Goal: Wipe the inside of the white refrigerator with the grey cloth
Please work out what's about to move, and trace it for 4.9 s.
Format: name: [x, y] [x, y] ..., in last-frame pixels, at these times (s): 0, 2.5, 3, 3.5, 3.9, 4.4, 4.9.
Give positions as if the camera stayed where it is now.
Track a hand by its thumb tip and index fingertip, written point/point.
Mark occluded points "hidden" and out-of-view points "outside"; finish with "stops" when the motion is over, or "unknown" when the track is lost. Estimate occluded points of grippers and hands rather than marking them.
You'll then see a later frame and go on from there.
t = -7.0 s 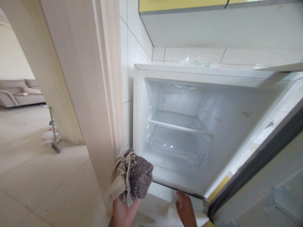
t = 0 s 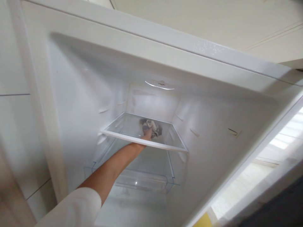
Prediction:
grey and beige patterned cloth: [151, 128] [168, 136] [168, 154] [141, 149] [114, 158] [88, 223] outside
left hand: [154, 124]/[153, 124] [168, 133]/[167, 134] [164, 140]/[165, 144] [134, 140]/[137, 142] [109, 154]/[108, 151] outside/[83, 203] unknown

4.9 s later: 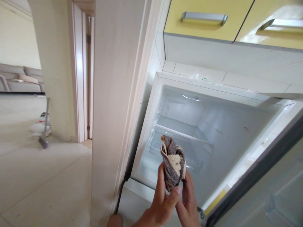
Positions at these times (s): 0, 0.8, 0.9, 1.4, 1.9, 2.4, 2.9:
grey and beige patterned cloth: [173, 163] [193, 143] [204, 138] [200, 132] [195, 132] [176, 120] [165, 119]
left hand: [178, 188]/[168, 161] [151, 154]/[158, 157] [144, 146]/[148, 145] [149, 131]/[139, 119] [150, 125]/[145, 119] [150, 126]/[145, 122] [150, 126]/[145, 122]
right hand: [173, 189]/[180, 170] [202, 144]/[206, 142] [212, 140]/[218, 139] [204, 128]/[219, 121] [185, 127]/[191, 124] [169, 118]/[172, 115] [162, 118]/[161, 115]

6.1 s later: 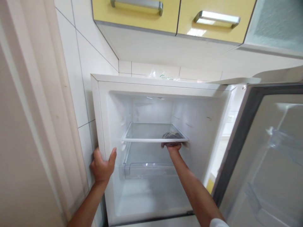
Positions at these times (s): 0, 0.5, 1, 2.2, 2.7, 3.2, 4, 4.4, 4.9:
grey and beige patterned cloth: [172, 139] [172, 138] [171, 135] [134, 112] [150, 111] [164, 113] [142, 124] [132, 130] [145, 140]

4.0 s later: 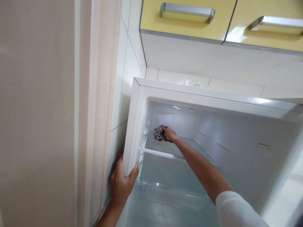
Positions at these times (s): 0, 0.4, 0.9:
grey and beige patterned cloth: [161, 134] [151, 139] [167, 154]
right hand: [164, 132]/[160, 129] [154, 137]/[149, 133] [170, 147]/[163, 142]

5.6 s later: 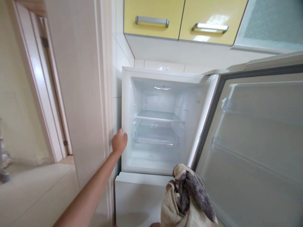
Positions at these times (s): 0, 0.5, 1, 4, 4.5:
white refrigerator door: [258, 151] [258, 151] [258, 151] hidden [189, 145]

